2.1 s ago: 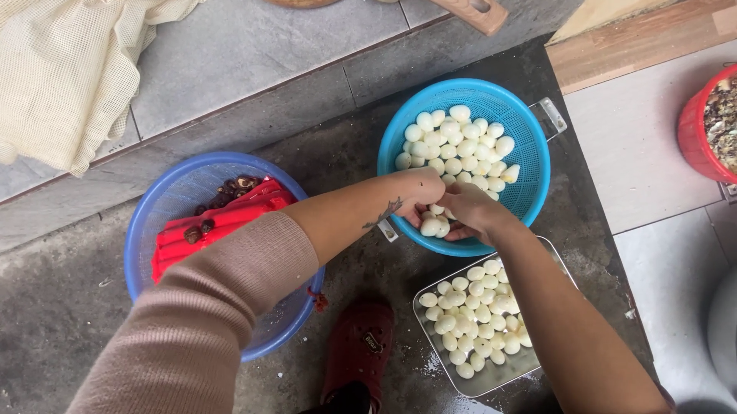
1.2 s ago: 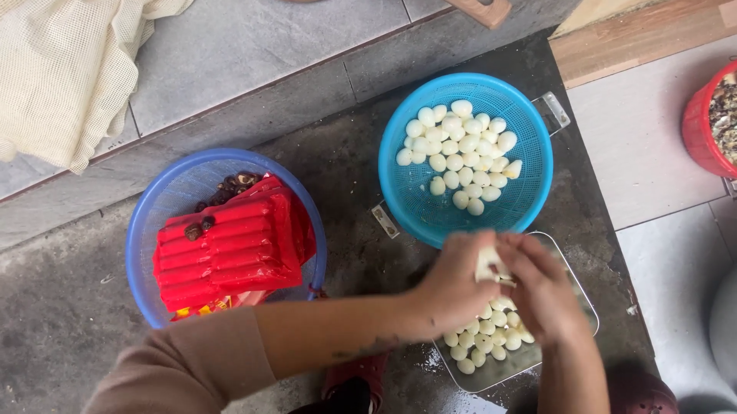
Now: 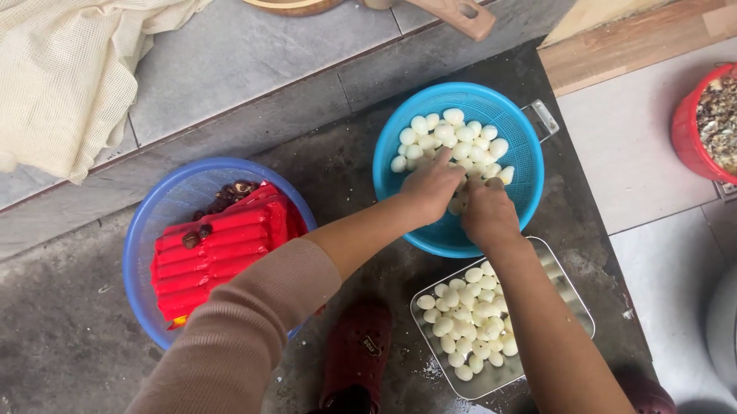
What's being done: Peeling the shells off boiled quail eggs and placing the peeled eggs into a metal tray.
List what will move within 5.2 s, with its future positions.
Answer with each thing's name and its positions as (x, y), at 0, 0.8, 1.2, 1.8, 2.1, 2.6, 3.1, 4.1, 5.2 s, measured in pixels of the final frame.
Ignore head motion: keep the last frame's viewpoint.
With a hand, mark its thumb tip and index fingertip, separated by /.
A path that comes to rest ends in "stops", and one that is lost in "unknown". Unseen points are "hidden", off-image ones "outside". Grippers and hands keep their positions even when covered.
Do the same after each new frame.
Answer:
handful of peeled quail eggs: (461, 195) (449, 212) (436, 222) (436, 220) (446, 208) (494, 317) hidden hidden hidden
handful of peeled quail eggs: hidden hidden hidden hidden hidden (474, 193) (473, 191) (455, 211) hidden
left hand: (443, 187)/(450, 182) (429, 225)/(442, 198) (439, 203)/(439, 207) (433, 203)/(432, 204) (442, 196)/(438, 197) (494, 332)/(488, 329) (446, 194)/(454, 176) (450, 199)/(452, 199) (452, 184)/(459, 166)
right hand: (472, 215)/(471, 190) (458, 228)/(454, 189) (438, 198)/(444, 191) (426, 200)/(434, 192) (438, 189)/(443, 185) (498, 312)/(496, 304) (487, 199)/(484, 179) (452, 192)/(450, 186) (495, 188)/(500, 164)

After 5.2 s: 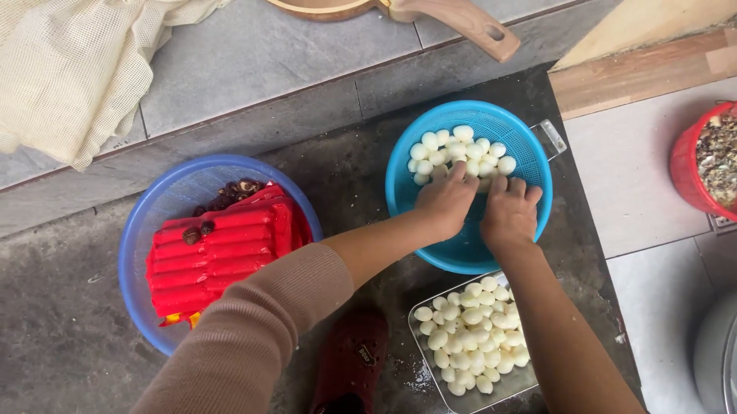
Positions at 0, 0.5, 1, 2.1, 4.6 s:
handful of peeled quail eggs: (481, 181) (472, 204) (467, 211) (474, 219) hidden
left hand: (456, 205)/(465, 188) (457, 193)/(466, 191) (448, 199)/(455, 199) (468, 237)/(466, 213) (371, 193)/(386, 179)
right hand: (496, 212)/(502, 189) (476, 226)/(478, 186) (474, 237)/(469, 192) (461, 207)/(467, 198) unknown

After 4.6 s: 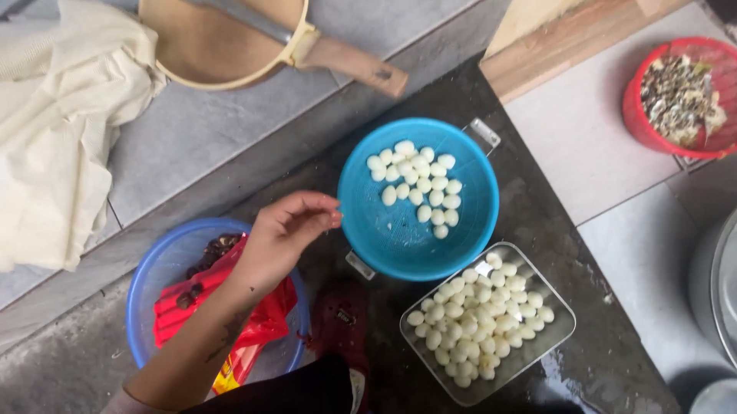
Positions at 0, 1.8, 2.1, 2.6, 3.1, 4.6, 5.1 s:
handful of peeled quail eggs: (439, 219) (439, 219) (439, 219) (423, 171) (421, 176) hidden hidden
left hand: (327, 217)/(338, 202) (92, 362)/(100, 339) (277, 285)/(283, 267) (382, 173)/(393, 159) (400, 172)/(407, 167) (437, 198)/(451, 185) (421, 181)/(429, 171)

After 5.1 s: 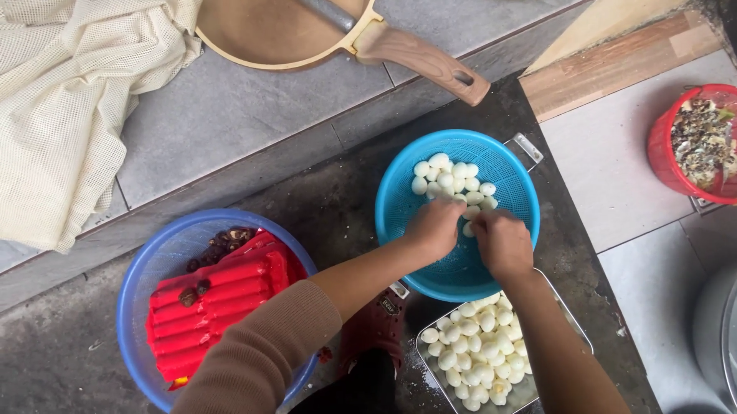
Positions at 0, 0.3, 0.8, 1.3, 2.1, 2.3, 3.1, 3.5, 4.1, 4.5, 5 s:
handful of peeled quail eggs: (471, 221) (471, 221) (469, 225) (467, 219) (516, 320) (511, 361) hidden hidden hidden hidden hidden
pair of peeled quail eggs: hidden hidden hidden hidden (469, 203) (469, 203) (456, 190) (457, 188) (454, 201) (494, 263) (502, 348)
pair of peeled quail eggs: hidden hidden hidden hidden (490, 206) (490, 206) (481, 190) (477, 191) (476, 212) (542, 287) (540, 356)
left hand: (452, 224)/(461, 212) (444, 219)/(455, 211) (443, 224)/(452, 217) (466, 214)/(464, 207) (500, 342)/(515, 309) (504, 377)/(504, 365) (459, 199)/(458, 201) (458, 192)/(455, 197) (456, 215)/(458, 197) (503, 247)/(522, 248) (500, 359)/(501, 338)
right hand: (477, 228)/(478, 224) (578, 235)/(587, 228) (478, 241)/(473, 210) (466, 242)/(474, 208) (492, 348)/(522, 310) (477, 372)/(509, 349) (469, 210)/(476, 193) (467, 205)/(473, 197) (467, 208)/(478, 198) (547, 274)/(523, 248) (531, 359)/(535, 336)

